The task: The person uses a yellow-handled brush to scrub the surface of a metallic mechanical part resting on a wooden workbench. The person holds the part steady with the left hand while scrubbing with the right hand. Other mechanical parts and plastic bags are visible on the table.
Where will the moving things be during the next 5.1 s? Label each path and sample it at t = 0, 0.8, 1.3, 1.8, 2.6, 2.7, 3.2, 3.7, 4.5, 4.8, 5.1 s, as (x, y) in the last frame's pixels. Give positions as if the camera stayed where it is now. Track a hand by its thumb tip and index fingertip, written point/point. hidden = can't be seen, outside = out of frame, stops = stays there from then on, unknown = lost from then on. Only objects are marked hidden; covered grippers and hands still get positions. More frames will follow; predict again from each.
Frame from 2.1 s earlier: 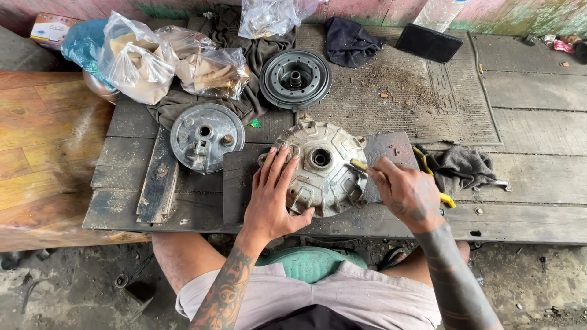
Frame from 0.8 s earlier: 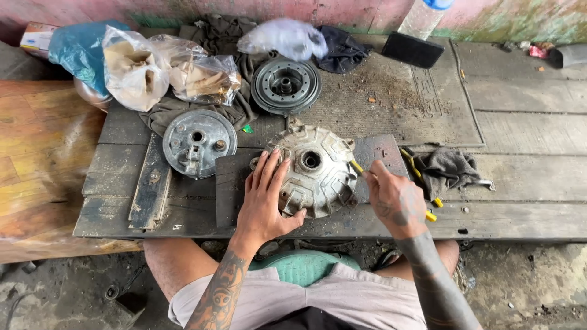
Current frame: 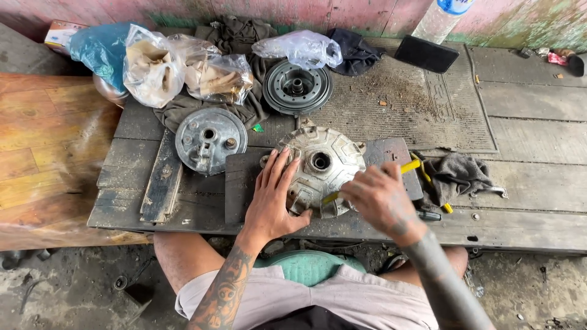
yellow-handled wire brush: (371, 182) (376, 175) (378, 172) (372, 175) (375, 182) (370, 187) (378, 176) (366, 175) (386, 194) (380, 199) (375, 201)
left hand: (307, 217)/(299, 160) (307, 216)/(299, 161) (308, 217)/(298, 161) (308, 217)/(298, 161) (319, 220)/(299, 163) (318, 219)/(299, 164) (307, 211)/(298, 173) (308, 210)/(297, 171) (308, 211)/(295, 170) (308, 214)/(296, 170) (314, 217)/(297, 171)
right hand: (350, 183)/(356, 193) (344, 179)/(348, 184) (343, 176)/(346, 180) (336, 177)/(341, 178) (343, 182)/(346, 185) (338, 185)/(341, 189) (346, 181)/(351, 185) (338, 178)/(342, 182) (357, 190)/(361, 194) (353, 192)/(355, 195) (346, 195)/(347, 198)

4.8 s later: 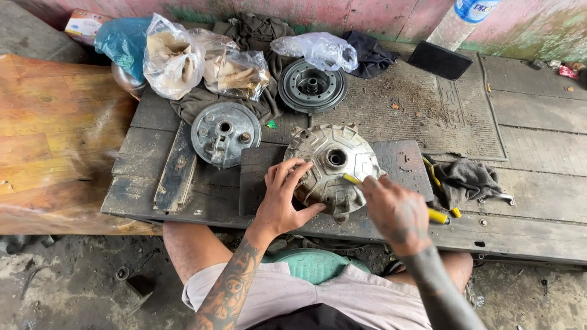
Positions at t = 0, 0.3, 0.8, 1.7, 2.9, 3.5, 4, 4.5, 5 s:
yellow-handled wire brush: (394, 197) (390, 199) (390, 202) (378, 203) (396, 165) (380, 173) (376, 177) (387, 172) (398, 173)
right hand: (368, 190)/(370, 193) (361, 191)/(361, 195) (360, 193)/(361, 198) (359, 194)/(360, 204) (358, 178)/(364, 175) (352, 180)/(358, 180) (346, 184)/(353, 184) (346, 181)/(354, 180) (360, 183)/(367, 184)

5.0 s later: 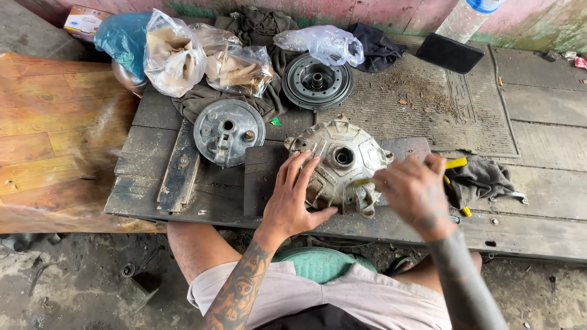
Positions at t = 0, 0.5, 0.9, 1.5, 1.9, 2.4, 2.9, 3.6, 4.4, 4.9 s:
yellow-handled wire brush: (408, 172) (417, 170) (395, 188) (405, 190) (408, 210) (400, 222) (412, 224) (390, 222) (381, 222) (376, 227)
right hand: (368, 183)/(375, 184) (376, 181)/(380, 182) (360, 198)/(364, 199) (375, 186)/(379, 190) (381, 197)/(385, 205) (384, 207)/(387, 216) (389, 211)/(392, 217) (377, 208)/(378, 215) (376, 203)/(378, 214) (378, 207)/(375, 218)

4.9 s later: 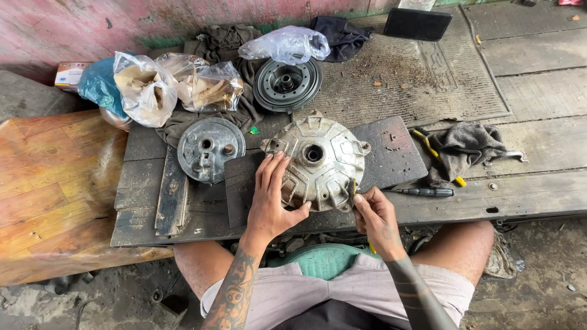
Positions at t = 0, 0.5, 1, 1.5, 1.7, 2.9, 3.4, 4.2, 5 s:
yellow-handled wire brush: (362, 215) (372, 208) (377, 210) (384, 197) (375, 208) (377, 207) (376, 209) (399, 214) (398, 191)
left hand: (309, 205)/(289, 159) (310, 204)/(290, 159) (305, 205)/(287, 156) (304, 204)/(284, 156) (300, 202)/(283, 155) (298, 202)/(285, 155) (298, 202)/(286, 155) (297, 204)/(286, 155) (296, 199)/(282, 157)
right hand: (360, 195)/(360, 206) (361, 195)/(363, 201) (360, 199)/(361, 201) (368, 184)/(368, 189) (368, 193)/(368, 203) (363, 195)/(363, 199) (367, 194)/(364, 200) (378, 201)/(381, 204) (376, 182)/(376, 188)

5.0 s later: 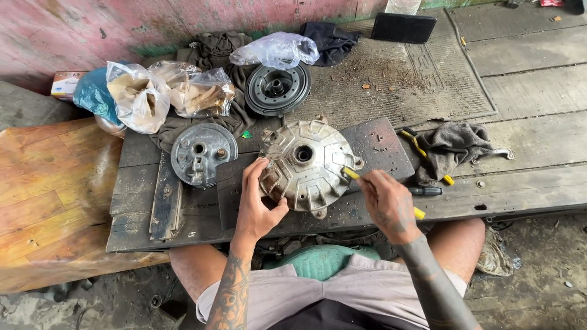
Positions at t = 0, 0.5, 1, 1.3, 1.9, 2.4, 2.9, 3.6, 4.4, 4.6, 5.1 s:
yellow-handled wire brush: (383, 192) (390, 198) (392, 164) (396, 160) (414, 139) (398, 145) (393, 157) (379, 163) (372, 181) (371, 195) (373, 193)
left hand: (284, 202)/(269, 161) (310, 215)/(274, 159) (306, 213)/(279, 159) (304, 213)/(280, 160) (299, 212)/(281, 160) (284, 209)/(278, 158) (272, 201)/(271, 158) stops
right hand: (362, 183)/(362, 189) (366, 192)/(364, 192) (373, 164)/(374, 160) (369, 163)/(371, 160) (378, 150)/(381, 147) (373, 149)/(376, 148) (369, 158)/(371, 155) (351, 158)/(355, 160) (371, 169)/(363, 172) (378, 186)/(362, 185) (381, 184)/(362, 184)

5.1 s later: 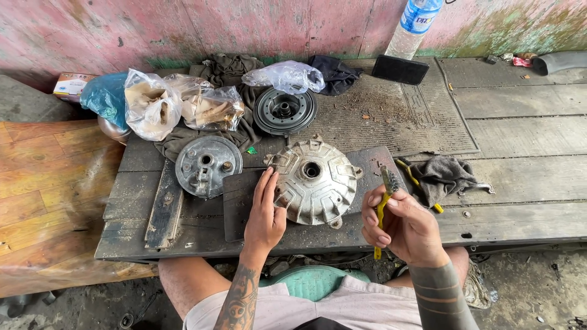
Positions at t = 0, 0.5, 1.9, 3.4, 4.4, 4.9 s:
yellow-handled wire brush: (382, 211) (379, 170) (351, 175) (348, 173) (353, 187) (349, 178)
right hand: (389, 204)/(372, 202) (376, 171)/(370, 162) (358, 185)/(344, 168) (355, 192)/(342, 172) (365, 197)/(343, 177) (359, 189)/(340, 172)

